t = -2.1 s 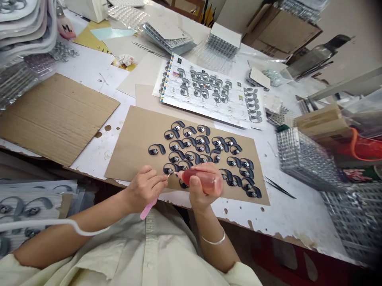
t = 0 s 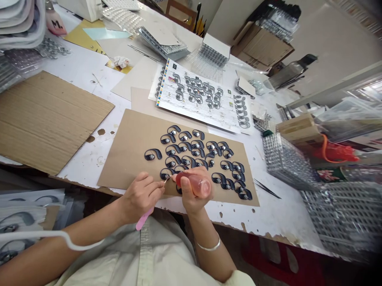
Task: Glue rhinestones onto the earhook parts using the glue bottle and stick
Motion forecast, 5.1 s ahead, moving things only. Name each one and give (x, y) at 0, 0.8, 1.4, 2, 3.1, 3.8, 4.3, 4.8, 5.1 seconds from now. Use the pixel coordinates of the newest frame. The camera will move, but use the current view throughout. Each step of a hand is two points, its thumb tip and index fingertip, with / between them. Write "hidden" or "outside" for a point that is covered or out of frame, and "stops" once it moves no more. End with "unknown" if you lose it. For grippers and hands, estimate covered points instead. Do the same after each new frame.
red glue squeeze bottle: (193, 184) (197, 188) (194, 185) (195, 189) (194, 198) (192, 197) stops
pink applicator stick: (148, 211) (148, 212) (148, 211) (147, 211) (145, 185) (144, 185) stops
left hand: (161, 188)/(164, 192) (160, 188)/(163, 192) (160, 188)/(164, 192) (160, 188)/(162, 193) (159, 181)/(160, 183) stops
right hand: (182, 177)/(187, 175) (187, 181)/(192, 177) (184, 178)/(190, 175) (184, 181)/(189, 179) (183, 190)/(191, 186) (182, 191)/(190, 188) (182, 191)/(189, 187) (180, 190)/(188, 186) (179, 191)/(186, 186)

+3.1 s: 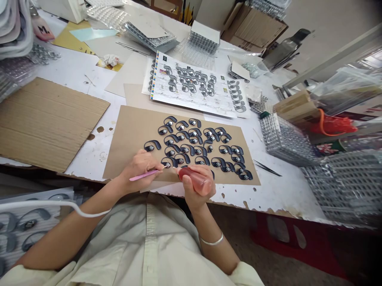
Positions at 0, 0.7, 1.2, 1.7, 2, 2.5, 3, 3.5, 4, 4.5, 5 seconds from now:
red glue squeeze bottle: (195, 180) (193, 179) (192, 179) (191, 178) (190, 178) (195, 178) (241, 149) (215, 138) (199, 145) (192, 146) (192, 147)
pink applicator stick: (148, 174) (147, 174) (147, 173) (146, 172) (146, 171) (147, 170) (140, 156) (158, 176) (159, 179) stops
left hand: (161, 169)/(161, 171) (161, 169)/(160, 172) (161, 169)/(161, 171) (162, 169)/(160, 172) (161, 169)/(160, 170) (161, 168)/(160, 170) (157, 155)/(157, 154) (169, 160)/(171, 162) (170, 162)/(167, 165) stops
right hand: (183, 174)/(191, 169) (183, 175)/(190, 171) (183, 174)/(189, 171) (181, 174)/(188, 170) (180, 175)/(186, 170) (188, 175)/(193, 170) (253, 141)/(235, 139) (210, 132)/(209, 135) (189, 144)/(193, 139) (182, 145)/(185, 141) (181, 145)/(185, 142)

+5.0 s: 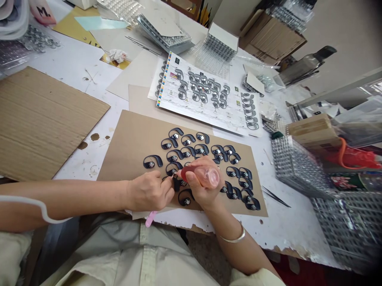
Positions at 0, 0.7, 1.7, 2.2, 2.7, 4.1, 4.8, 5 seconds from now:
red glue squeeze bottle: (201, 176) (201, 176) (201, 177) (206, 176) (209, 176) (205, 181) stops
pink applicator stick: (156, 209) (156, 209) (156, 208) (155, 207) (154, 206) (153, 188) (154, 180) (153, 180)
left hand: (171, 187)/(168, 188) (170, 187)/(167, 189) (172, 187)/(166, 190) (172, 188)/(166, 192) (170, 185)/(166, 189) (164, 177)/(164, 181) (166, 177)/(167, 179) (165, 176)/(167, 178)
right hand: (187, 171)/(192, 167) (187, 171)/(194, 167) (187, 173)/(193, 168) (190, 171)/(197, 168) (196, 170)/(201, 168) (190, 176)/(197, 172) stops

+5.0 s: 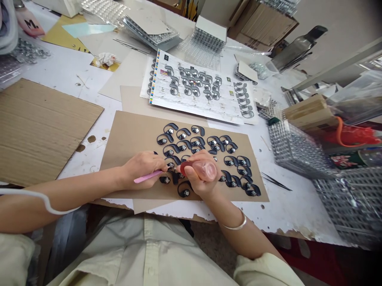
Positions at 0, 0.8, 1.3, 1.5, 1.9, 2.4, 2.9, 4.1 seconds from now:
red glue squeeze bottle: (199, 169) (196, 169) (201, 169) (206, 165) (202, 165) (226, 154) (225, 141) (192, 150)
pink applicator stick: (152, 175) (151, 169) (150, 169) (150, 170) (149, 170) (147, 176) (155, 174) (159, 181)
left hand: (163, 170)/(165, 172) (164, 169)/(166, 171) (164, 168)/(164, 170) (163, 168)/(164, 171) (164, 168)/(164, 171) (166, 171)/(167, 173) (170, 158)/(170, 161) (169, 161)/(164, 169)
right hand: (185, 167)/(191, 163) (183, 166)/(187, 163) (189, 165)/(192, 162) (195, 161)/(199, 158) (189, 162)/(194, 159) (229, 146)/(221, 152) (219, 131)/(212, 137) (180, 147)/(186, 146)

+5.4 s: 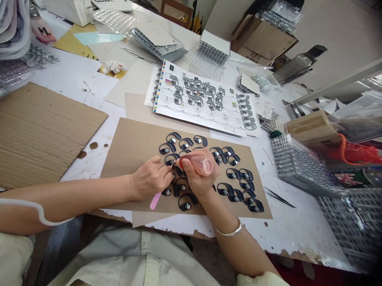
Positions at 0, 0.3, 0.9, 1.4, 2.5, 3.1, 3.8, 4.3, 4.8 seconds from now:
red glue squeeze bottle: (196, 164) (199, 164) (199, 164) (200, 166) (199, 170) (198, 169) (208, 166) (213, 139) (190, 148)
pink applicator stick: (159, 192) (159, 191) (158, 192) (158, 190) (154, 170) (153, 168) (154, 167) (153, 168) (156, 174)
left hand: (170, 172)/(166, 179) (170, 172)/(166, 179) (171, 172)/(165, 179) (172, 173)/(162, 180) (167, 165)/(166, 168) (167, 165)/(165, 168) (166, 165)/(166, 166) (161, 157)/(162, 160) (162, 157)/(158, 165)
right hand: (184, 159)/(190, 156) (187, 159)/(192, 156) (186, 158)/(191, 157) (187, 160)/(192, 160) (186, 164)/(190, 162) (185, 164)/(189, 163) (202, 159)/(201, 160) (199, 133)/(207, 131) (177, 143)/(182, 141)

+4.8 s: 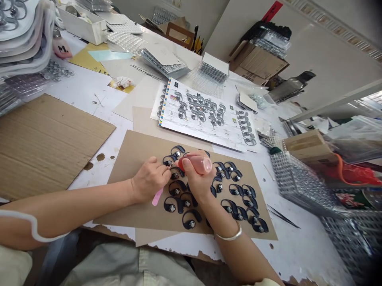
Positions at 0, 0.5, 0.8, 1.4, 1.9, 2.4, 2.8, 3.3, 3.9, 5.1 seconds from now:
pink applicator stick: (161, 189) (161, 191) (160, 191) (160, 191) (160, 190) (160, 190) (160, 189) (158, 185) (154, 168) (152, 158)
left hand: (167, 171)/(163, 180) (169, 171)/(163, 180) (169, 173)/(163, 180) (167, 171)/(163, 179) (168, 172)/(163, 180) (168, 172)/(164, 178) (165, 171)/(164, 178) (165, 169)/(162, 176) (164, 166)/(165, 168) (165, 163)/(164, 164)

